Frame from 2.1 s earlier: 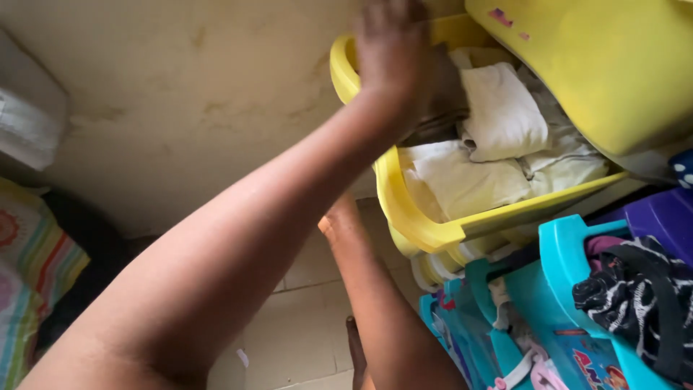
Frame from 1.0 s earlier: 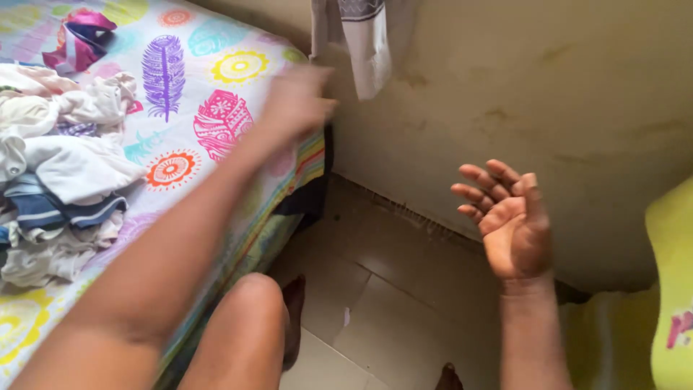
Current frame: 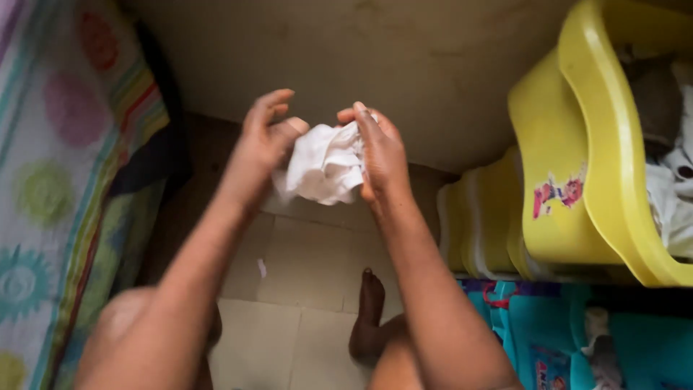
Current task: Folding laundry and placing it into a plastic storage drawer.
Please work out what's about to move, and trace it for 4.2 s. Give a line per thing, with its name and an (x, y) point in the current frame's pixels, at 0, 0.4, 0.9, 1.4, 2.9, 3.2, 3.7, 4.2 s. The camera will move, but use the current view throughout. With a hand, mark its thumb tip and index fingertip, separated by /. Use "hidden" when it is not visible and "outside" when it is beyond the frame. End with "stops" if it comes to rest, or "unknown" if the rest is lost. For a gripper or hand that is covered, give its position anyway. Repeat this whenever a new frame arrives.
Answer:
small white garment: (325, 163) (342, 144) (307, 109) (316, 154) (340, 104) (334, 107) (327, 100) (345, 109)
left hand: (291, 130)/(293, 106) (335, 115)/(332, 121) (239, 56)/(248, 58) (324, 109)/(333, 106) (284, 84)/(281, 92) (260, 74)/(269, 65) (285, 80)/(271, 38) (332, 137)/(347, 116)
right hand: (356, 108)/(344, 116) (362, 140)/(363, 111) (427, 110)/(427, 106) (335, 161)/(331, 114) (399, 96)/(390, 95) (426, 90)/(415, 87) (383, 105)/(400, 65) (340, 113)/(343, 90)

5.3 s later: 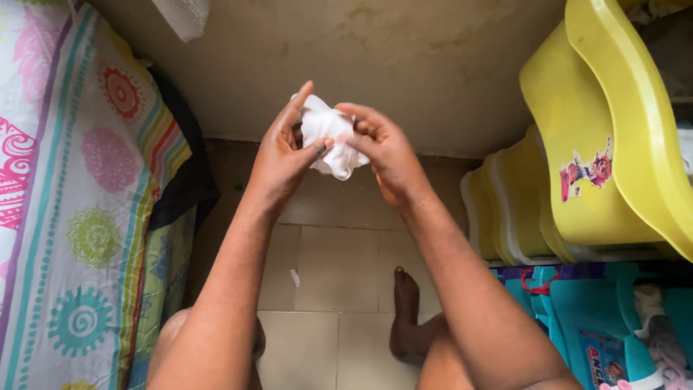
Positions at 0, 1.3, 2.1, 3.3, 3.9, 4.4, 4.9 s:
small white garment: (328, 139) (339, 157) (360, 155) (378, 151) (350, 153) (370, 160) (438, 114)
left hand: (331, 145)/(312, 87) (327, 153)/(318, 131) (340, 133)/(358, 169) (370, 151)/(376, 148) (340, 129)/(342, 126) (359, 133)/(368, 130) (429, 74)/(440, 66)
right hand: (351, 128)/(344, 105) (356, 186)/(336, 149) (366, 149)/(363, 128) (390, 122)/(396, 112) (411, 116)/(409, 115) (388, 133)/(389, 119) (425, 114)/(419, 114)

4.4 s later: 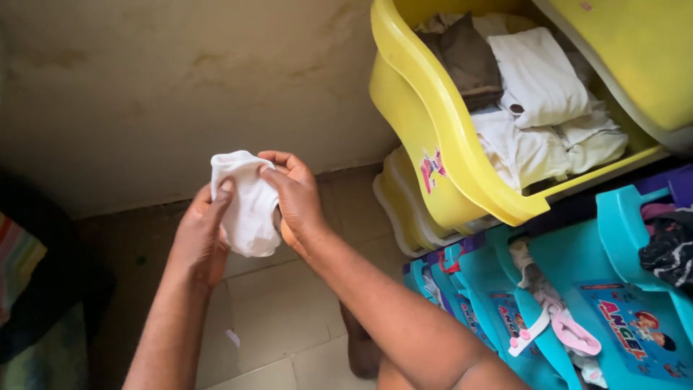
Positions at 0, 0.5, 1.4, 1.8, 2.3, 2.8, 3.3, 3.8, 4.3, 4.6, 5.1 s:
small white garment: (247, 204) (277, 151) (507, 38) (511, 26) (456, 24) (414, 13) hidden hidden hidden hidden hidden
pale pink garment with straps: hidden hidden hidden hidden hidden hidden outside outside outside (172, 232) (211, 184)
left hand: (224, 181)/(238, 174) (245, 119)/(264, 105) (515, 12)/(486, 2) (505, 70)/(483, 29) (465, 75)/(439, 51) (428, 73)/(423, 62) (352, 112)/(351, 57) outside outside (101, 200)/(136, 208) (150, 167)/(166, 163)
right hand: (258, 172)/(257, 157) (295, 142)/(292, 143) (281, 158)/(278, 155) (259, 160)/(256, 157) (254, 162)/(253, 156) (243, 163)/(245, 159) (215, 185)/(214, 182) (189, 199)/(184, 200) (134, 226)/(121, 208) (186, 191)/(180, 197) (306, 150)/(307, 158)

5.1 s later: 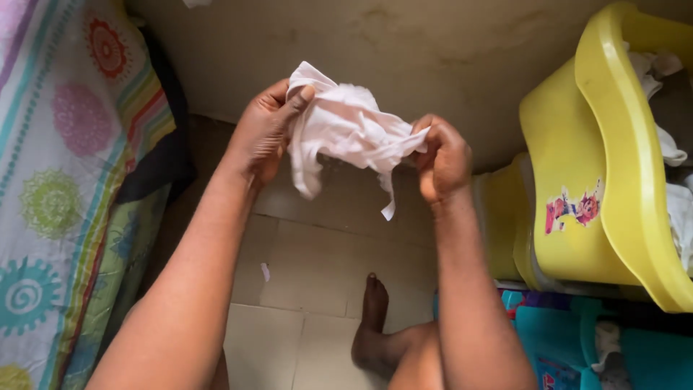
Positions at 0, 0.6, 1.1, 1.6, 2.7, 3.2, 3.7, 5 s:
pale pink garment with straps: (344, 128) (343, 178) (352, 150) (349, 143) (347, 116) (342, 122) (366, 156) (353, 116)
left hand: (308, 90)/(319, 92) (346, 148)/(340, 131) (311, 97)/(315, 107) (321, 122)/(327, 102) (273, 71)/(274, 92) (315, 91)/(308, 85) (323, 116)/(315, 110) (327, 54)/(327, 59)
right hand: (432, 134)/(430, 141) (365, 143)/(361, 137) (401, 116)/(404, 116) (393, 126)/(385, 114) (411, 114)/(422, 84) (399, 108)/(401, 108) (406, 123)/(406, 121) (377, 80)/(371, 71)

